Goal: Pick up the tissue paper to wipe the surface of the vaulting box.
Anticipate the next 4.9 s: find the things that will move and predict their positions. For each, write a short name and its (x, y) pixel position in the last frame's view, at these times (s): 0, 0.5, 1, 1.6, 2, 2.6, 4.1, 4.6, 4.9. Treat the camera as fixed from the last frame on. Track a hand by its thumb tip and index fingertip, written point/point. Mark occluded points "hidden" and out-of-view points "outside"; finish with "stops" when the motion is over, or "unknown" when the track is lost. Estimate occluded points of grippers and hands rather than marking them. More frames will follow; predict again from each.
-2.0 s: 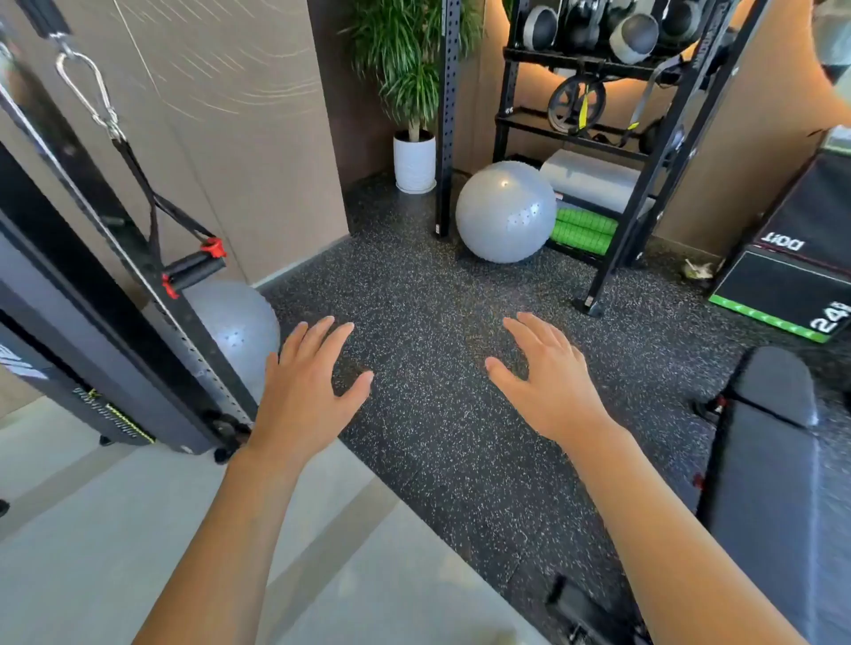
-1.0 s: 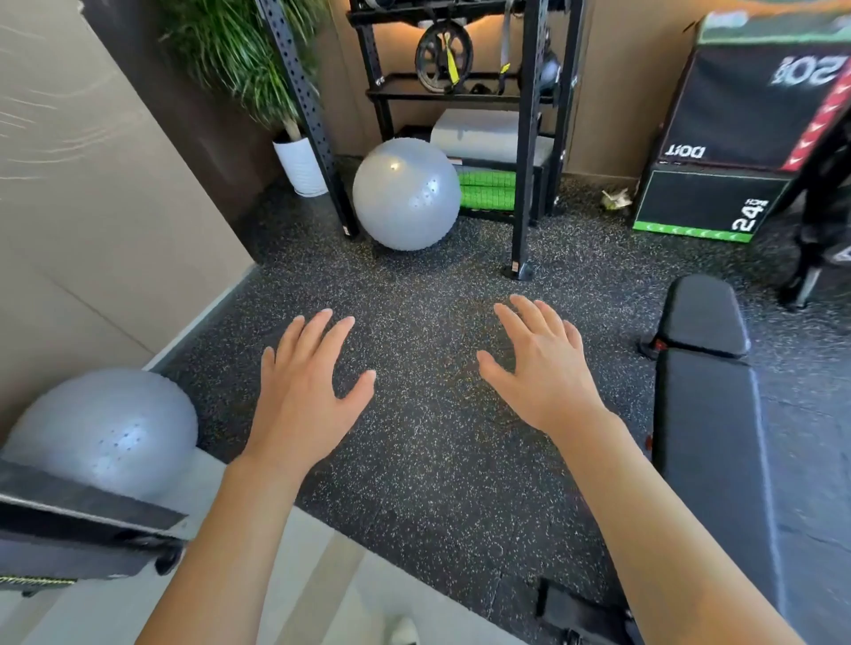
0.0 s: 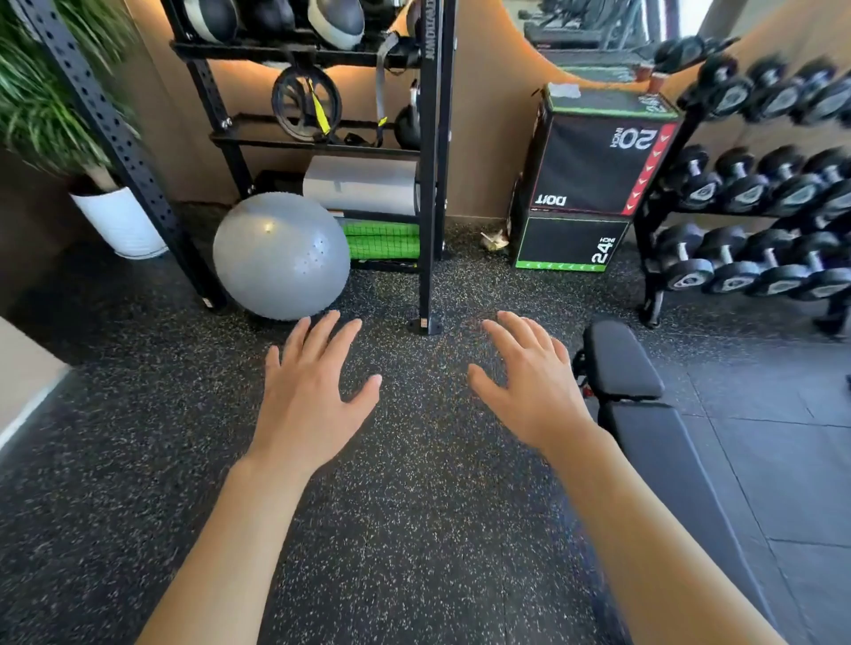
left hand: (376, 372)/(355, 319) (471, 274)/(453, 234) (567, 210)/(554, 178) (544, 154)/(536, 131) (525, 120)/(520, 100) (566, 104)/(561, 89) (559, 51)/(556, 41) (568, 49)/(564, 39) (576, 52)/(570, 43)
right hand: (473, 363)/(489, 320) (547, 277)/(558, 247) (629, 214)/(640, 195) (591, 159)/(603, 150) (564, 129)/(579, 119) (600, 112)/(612, 105) (586, 59)/(596, 54) (592, 55)/(600, 51) (595, 59)/(600, 56)

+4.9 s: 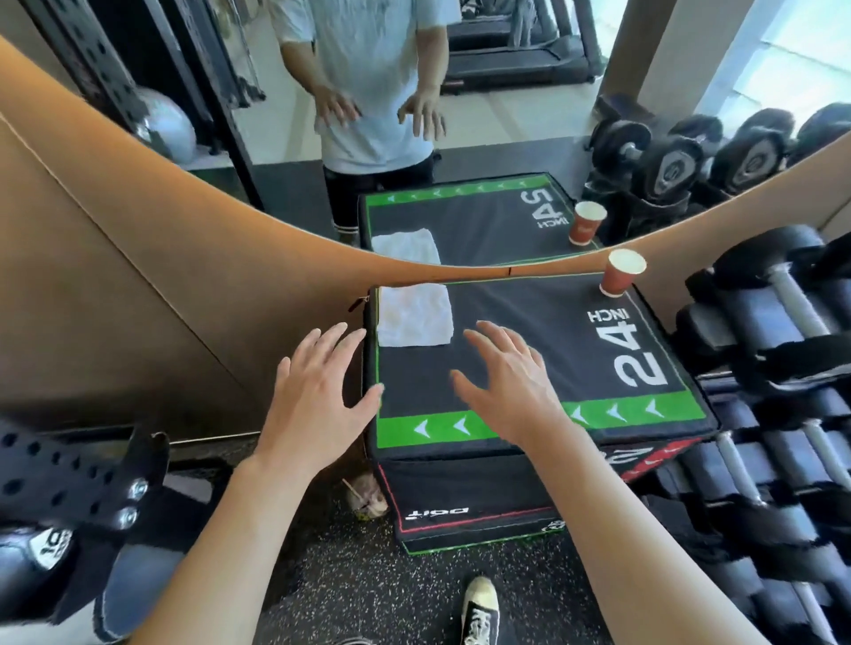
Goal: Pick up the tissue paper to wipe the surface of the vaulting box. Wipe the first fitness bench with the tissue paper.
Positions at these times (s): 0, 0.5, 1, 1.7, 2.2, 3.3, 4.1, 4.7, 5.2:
white tissue paper: (415, 315) (415, 315) (410, 312) (462, 368) (502, 382) (506, 381) (540, 404) (611, 530) outside
left hand: (376, 380)/(358, 328) (380, 355)/(366, 318) (358, 353)/(357, 326) (435, 397)/(444, 375) (459, 415)/(471, 392) (446, 387)/(453, 359) (490, 389)/(498, 360) (554, 467)/(588, 442) outside
right hand: (454, 369)/(469, 329) (429, 338)/(439, 313) (409, 329)/(414, 315) (477, 394)/(471, 375) (479, 382)/(503, 351) (485, 376)/(502, 375) (523, 386)/(540, 390) (599, 493)/(626, 514) outside

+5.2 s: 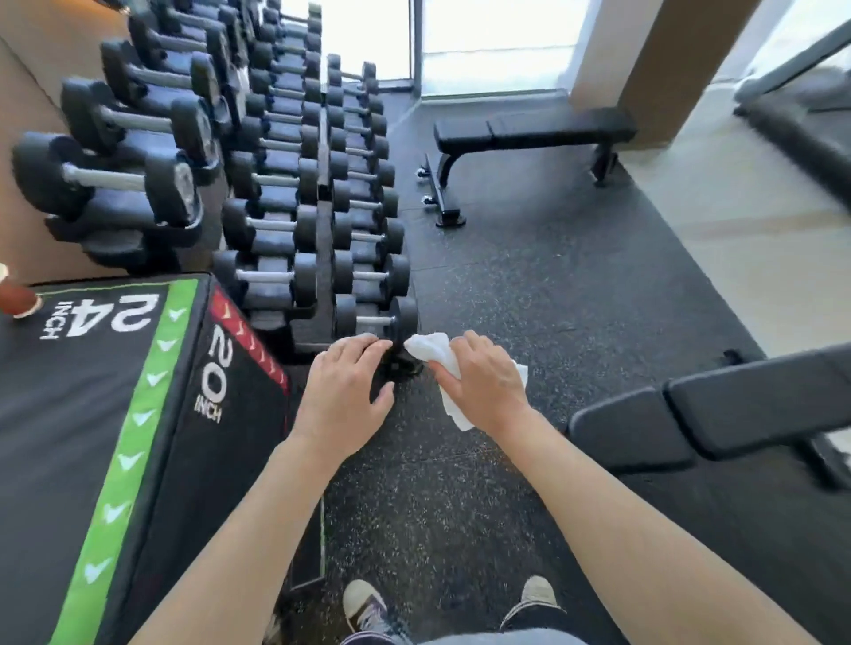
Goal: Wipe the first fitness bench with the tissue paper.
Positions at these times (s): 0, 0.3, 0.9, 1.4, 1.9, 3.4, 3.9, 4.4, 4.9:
white tissue paper: (459, 372) (616, 385) (764, 386) (809, 362) (809, 374) (602, 421) (599, 442) (591, 440) (591, 457)
left hand: (390, 383)/(384, 341) (548, 386)/(541, 344) (700, 360)/(695, 323) (744, 331)/(736, 297) (760, 368)/(738, 338) (587, 443)/(574, 423) (592, 462)/(573, 429) stops
right hand: (434, 361)/(456, 358) (597, 370)/(610, 369) (751, 368)/(761, 372) (794, 345)/(807, 352) (796, 363)/(804, 369) (590, 417)/(605, 420) (591, 442)/(597, 436) (581, 442)/(588, 435) (584, 462)/(590, 454)

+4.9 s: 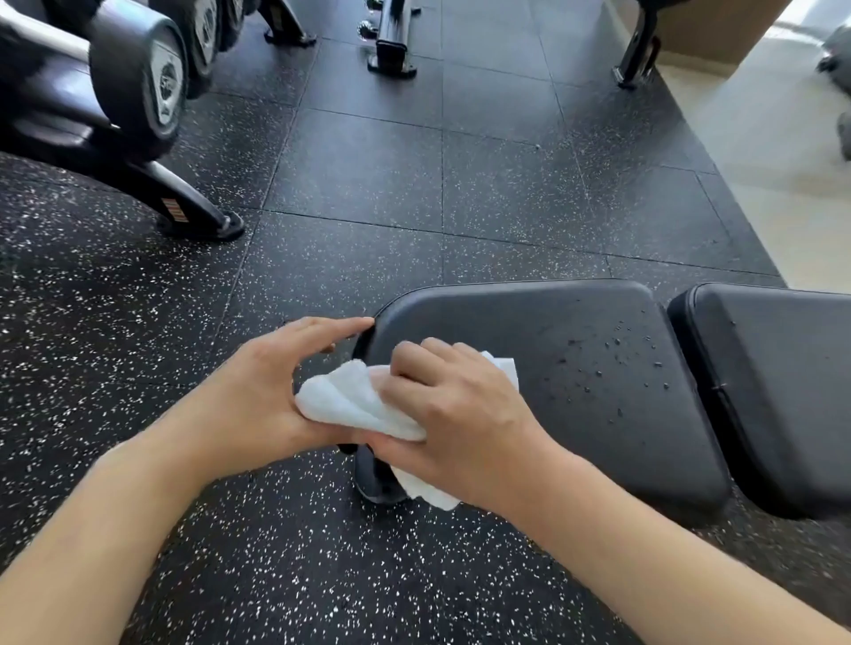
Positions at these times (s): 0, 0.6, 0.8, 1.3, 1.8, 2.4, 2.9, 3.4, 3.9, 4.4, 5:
white tissue paper: (396, 415) (424, 430) (509, 344) (527, 315) (500, 309) (496, 298) (532, 312) (518, 380) (562, 360) (538, 322) (554, 362)
left hand: (373, 445)/(375, 321) (375, 378)/(393, 330) (378, 376)/(394, 331) (370, 374)/(388, 331) (361, 387)/(370, 329) (374, 432)/(367, 336) (385, 358)/(395, 312) (445, 378)/(458, 331) (507, 372)/(511, 333) (485, 366)/(504, 335) (481, 366)/(500, 338)
right hand: (362, 423)/(399, 404) (402, 430)/(426, 404) (485, 334)/(510, 338) (498, 299)/(524, 314) (467, 297)/(490, 304) (467, 282)/(497, 302) (501, 301)/(518, 309) (487, 367)/(521, 375) (535, 345)/(564, 360) (518, 312)/(544, 322) (528, 346)/(551, 358)

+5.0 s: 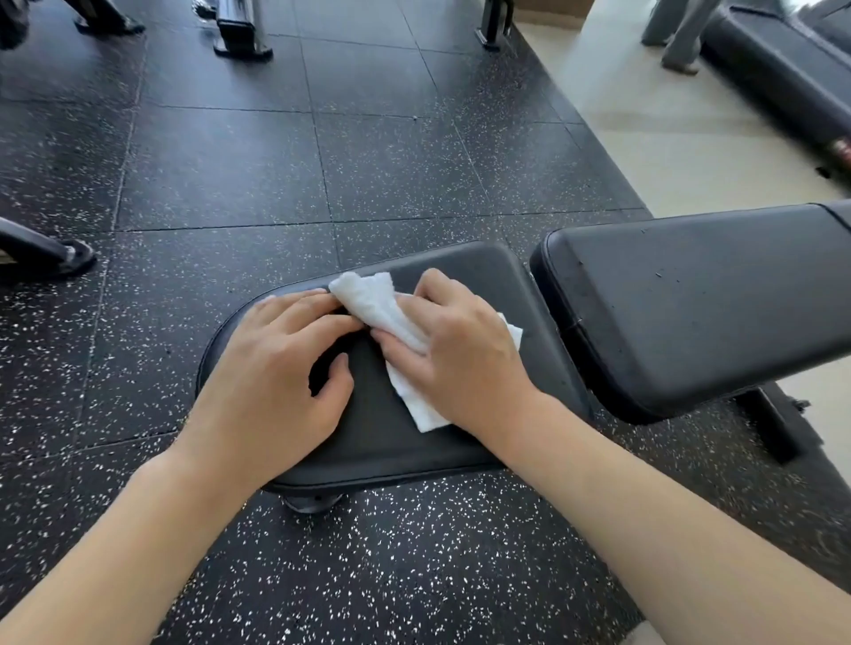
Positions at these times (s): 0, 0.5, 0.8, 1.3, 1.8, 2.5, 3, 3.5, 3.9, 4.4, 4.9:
white tissue paper: (412, 339) (429, 422) (550, 344) (550, 320) (510, 291) (415, 295) (438, 285) (507, 339) (458, 312) (426, 278) (399, 290)
left hand: (339, 360)/(358, 326) (366, 356)/(375, 320) (362, 355)/(372, 316) (356, 358)/(374, 316) (303, 371)/(331, 331) (299, 378)/(306, 339) (284, 360)/(309, 340) (282, 363)/(306, 342) (279, 363)/(306, 341) (274, 362)/(294, 349) (272, 361)/(293, 344)
right hand: (381, 329)/(410, 335) (397, 409)/(430, 411) (536, 324)/(554, 351) (534, 295)/(550, 335) (489, 271)/(509, 294) (392, 278)/(419, 290) (414, 270)/(438, 284) (485, 327)/(502, 329) (438, 297)/(459, 300) (403, 260)/(425, 269) (377, 279)/(399, 282)

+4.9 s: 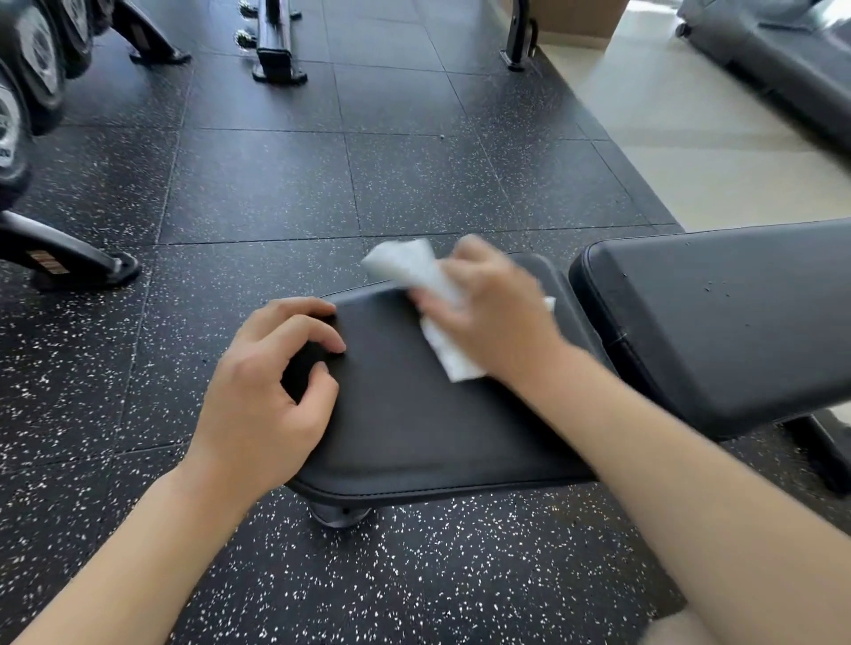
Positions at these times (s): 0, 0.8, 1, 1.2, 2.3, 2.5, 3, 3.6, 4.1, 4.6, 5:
white tissue paper: (441, 299) (600, 406) (560, 323) (484, 263) (488, 256) (487, 253) (497, 253) (326, 292) (400, 279) (313, 307) (254, 442)
left hand: (319, 368)/(339, 351) (436, 364)/(449, 335) (426, 357)/(440, 327) (384, 323)/(375, 287) (352, 290)/(348, 293) (353, 292)/(346, 295) (352, 292)/(347, 293) (302, 344)/(264, 350) (304, 339)/(262, 346) (326, 415)/(264, 463) (349, 456)/(371, 515)
right hand: (420, 288)/(440, 292) (580, 391)/(577, 375) (543, 310)/(545, 315) (460, 240)/(484, 264) (458, 245)/(498, 257) (460, 244)/(501, 249) (466, 239)/(510, 259) (282, 272)/(340, 293) (370, 268)/(414, 271) (268, 300)/(323, 302) (200, 535)/(248, 487)

